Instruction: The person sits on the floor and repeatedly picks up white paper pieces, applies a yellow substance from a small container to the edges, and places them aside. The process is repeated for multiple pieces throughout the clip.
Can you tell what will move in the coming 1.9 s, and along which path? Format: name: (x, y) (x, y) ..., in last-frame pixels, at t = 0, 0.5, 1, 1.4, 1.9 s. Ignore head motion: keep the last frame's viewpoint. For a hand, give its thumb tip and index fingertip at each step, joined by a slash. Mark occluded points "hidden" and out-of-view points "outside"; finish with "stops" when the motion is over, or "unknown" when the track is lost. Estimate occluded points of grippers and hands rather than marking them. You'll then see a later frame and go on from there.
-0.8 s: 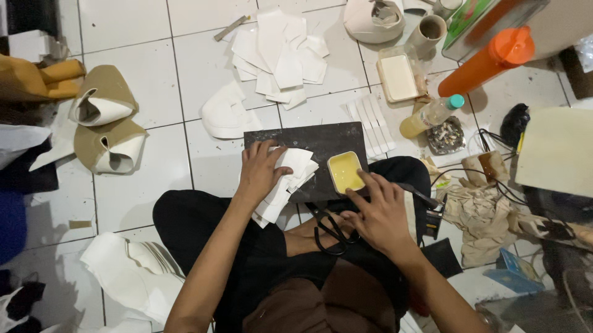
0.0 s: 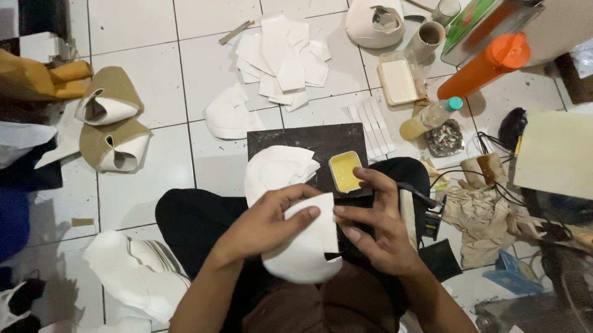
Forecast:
left hand: (319, 214)/(327, 209) (324, 220)/(328, 230) (319, 204)/(315, 220) (311, 194)/(311, 208) (309, 192)/(310, 203)
right hand: (349, 231)/(340, 216) (358, 226)/(343, 211) (362, 235)/(337, 226) (364, 250)/(342, 244) (372, 262)/(339, 242)

